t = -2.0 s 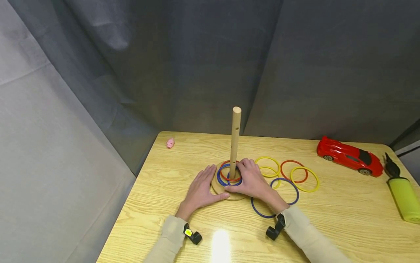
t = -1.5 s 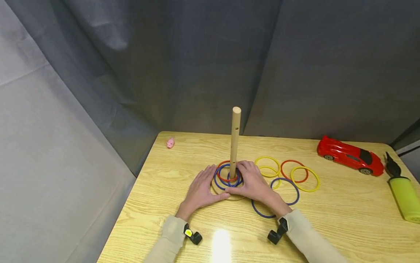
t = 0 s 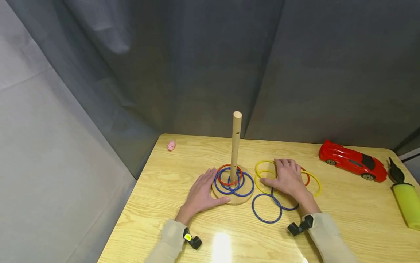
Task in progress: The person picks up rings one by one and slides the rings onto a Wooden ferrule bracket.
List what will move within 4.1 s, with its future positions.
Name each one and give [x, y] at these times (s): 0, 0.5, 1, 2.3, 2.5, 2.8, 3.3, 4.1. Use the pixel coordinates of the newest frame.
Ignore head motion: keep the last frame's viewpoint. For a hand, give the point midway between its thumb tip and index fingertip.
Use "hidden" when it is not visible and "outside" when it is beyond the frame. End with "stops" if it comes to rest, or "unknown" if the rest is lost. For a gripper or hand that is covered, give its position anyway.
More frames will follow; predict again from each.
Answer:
yellow plastic ring: [267, 172] [268, 172] [265, 170] [270, 172] [270, 171] [270, 170] [270, 169] [275, 147]
right hand: [272, 168] [272, 171] [270, 168] [274, 170] [273, 170] [274, 168] [274, 168] [278, 147]

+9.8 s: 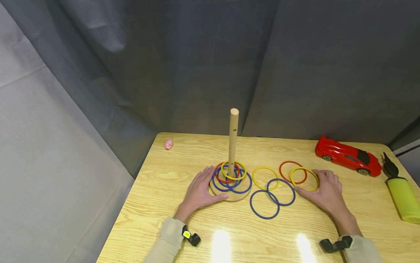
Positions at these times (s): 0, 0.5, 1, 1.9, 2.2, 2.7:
yellow plastic ring: [304, 180] [305, 179] [307, 178] [294, 160] [286, 149] [276, 126]
right hand: [308, 178] [309, 178] [310, 177] [297, 159] [289, 149] [278, 129]

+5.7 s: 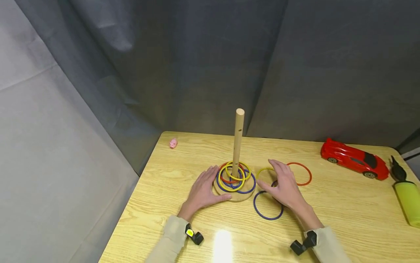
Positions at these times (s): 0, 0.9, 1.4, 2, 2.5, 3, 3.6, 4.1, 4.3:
blue plastic ring: [285, 193] [285, 193] [285, 193] [286, 195] [288, 194] [289, 190] [288, 175] [280, 139] [274, 125]
right hand: [268, 170] [293, 189] [289, 192] [289, 193] [290, 192] [292, 190] [291, 175] [284, 141] [278, 128]

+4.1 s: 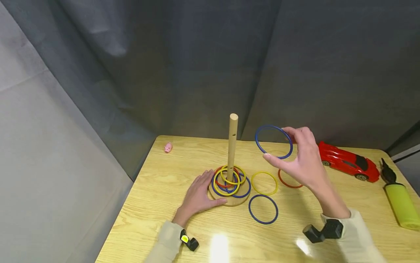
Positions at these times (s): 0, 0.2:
blue plastic ring: [274, 142] [267, 130]
right hand: [278, 145] [271, 132]

